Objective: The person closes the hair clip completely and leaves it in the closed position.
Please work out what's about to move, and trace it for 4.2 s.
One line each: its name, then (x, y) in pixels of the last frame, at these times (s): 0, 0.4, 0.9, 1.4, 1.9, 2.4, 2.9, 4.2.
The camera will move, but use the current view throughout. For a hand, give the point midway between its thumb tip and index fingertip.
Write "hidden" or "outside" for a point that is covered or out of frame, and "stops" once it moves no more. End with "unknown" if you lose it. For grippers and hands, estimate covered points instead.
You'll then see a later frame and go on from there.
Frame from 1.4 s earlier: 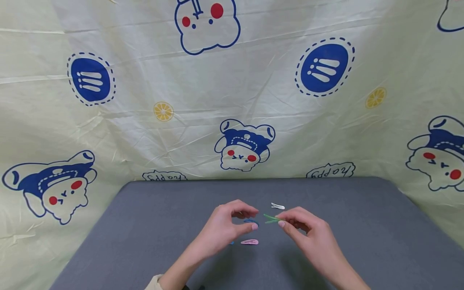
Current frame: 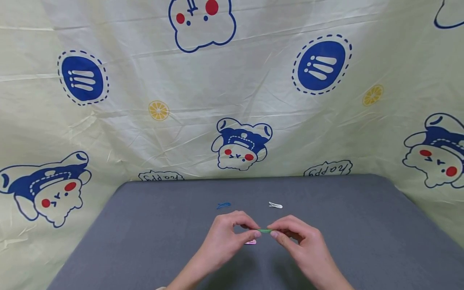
green snap hair clip: (265, 231) (266, 232) (266, 230) (266, 230) (267, 229) (269, 228) (270, 232) (274, 236)
right hand: (276, 228) (275, 230) (276, 227) (278, 226) (276, 226) (279, 227) (280, 231) (283, 235)

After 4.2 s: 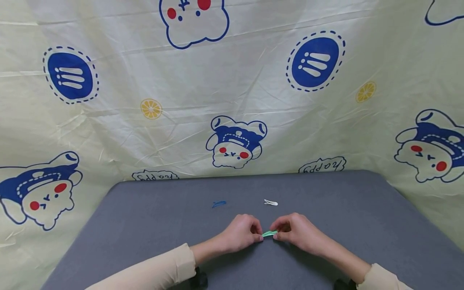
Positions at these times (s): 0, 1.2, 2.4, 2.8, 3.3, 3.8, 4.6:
left hand: (270, 236) (269, 237) (267, 199) (268, 196) (268, 200) stops
right hand: (278, 233) (279, 235) (284, 205) (285, 199) (282, 200) stops

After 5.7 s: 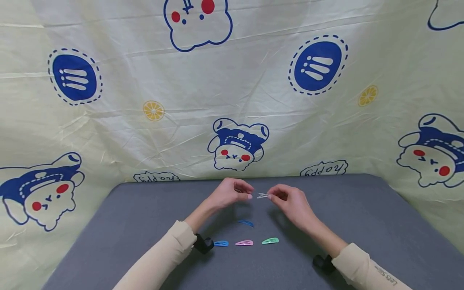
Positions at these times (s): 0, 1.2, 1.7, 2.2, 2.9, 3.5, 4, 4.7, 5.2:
white snap hair clip: (264, 196) (257, 209) (258, 221) (257, 230) (254, 233) (253, 236) (252, 239) (251, 237) (247, 238)
left hand: (261, 193) (254, 208) (252, 221) (255, 228) (261, 233) (258, 236) (257, 238) (252, 236) (247, 238)
right hand: (275, 195) (270, 208) (270, 219) (270, 226) (267, 232) (267, 234) (265, 235) (263, 234) (257, 238)

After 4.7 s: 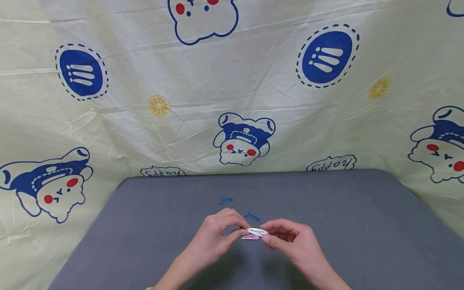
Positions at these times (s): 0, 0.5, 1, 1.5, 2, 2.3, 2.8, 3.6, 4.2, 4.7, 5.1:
white snap hair clip: (257, 232) (253, 233) (244, 239) (234, 245) (229, 247) (227, 248) (226, 249) stops
left hand: (258, 231) (253, 233) (244, 239) (235, 244) (229, 247) (228, 247) (227, 247) (227, 250) (227, 248) (223, 230) (221, 214)
right hand: (269, 229) (263, 234) (254, 240) (247, 246) (241, 248) (239, 249) (238, 250) (239, 250) (239, 249) (243, 233) (246, 216)

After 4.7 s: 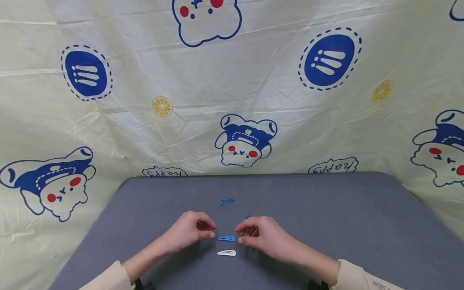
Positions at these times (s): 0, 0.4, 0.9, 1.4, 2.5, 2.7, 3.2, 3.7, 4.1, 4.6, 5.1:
blue snap hair clip: (228, 202) (228, 202) (228, 202) (228, 202) (225, 202) (225, 202) (227, 200) (232, 199) (236, 197) (242, 196) (246, 197)
left hand: (224, 231) (223, 215) (222, 203) (225, 197) (226, 199) (226, 199) (225, 199) (227, 199) (229, 197) (234, 197) (238, 197)
right hand: (244, 234) (247, 217) (247, 202) (243, 196) (238, 198) (238, 199) (239, 198) (244, 197) (248, 195) (254, 195) (258, 197)

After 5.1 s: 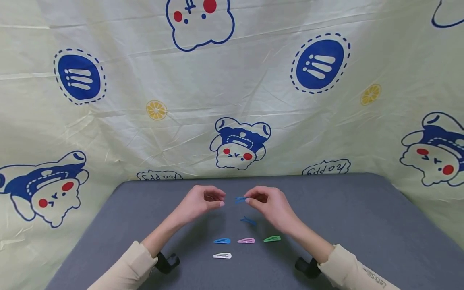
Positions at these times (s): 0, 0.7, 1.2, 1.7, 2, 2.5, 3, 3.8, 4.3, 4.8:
blue snap hair clip: (241, 199) (247, 206) (253, 218) (255, 227) (255, 228) (252, 233) (250, 235) (249, 240) (250, 236) (250, 235)
left hand: (233, 199) (239, 206) (246, 219) (248, 227) (251, 229) (257, 234) (256, 237) (254, 240) (254, 235) (252, 236)
right hand: (253, 199) (261, 206) (267, 216) (269, 224) (269, 225) (265, 232) (264, 231) (264, 238) (264, 230) (264, 230)

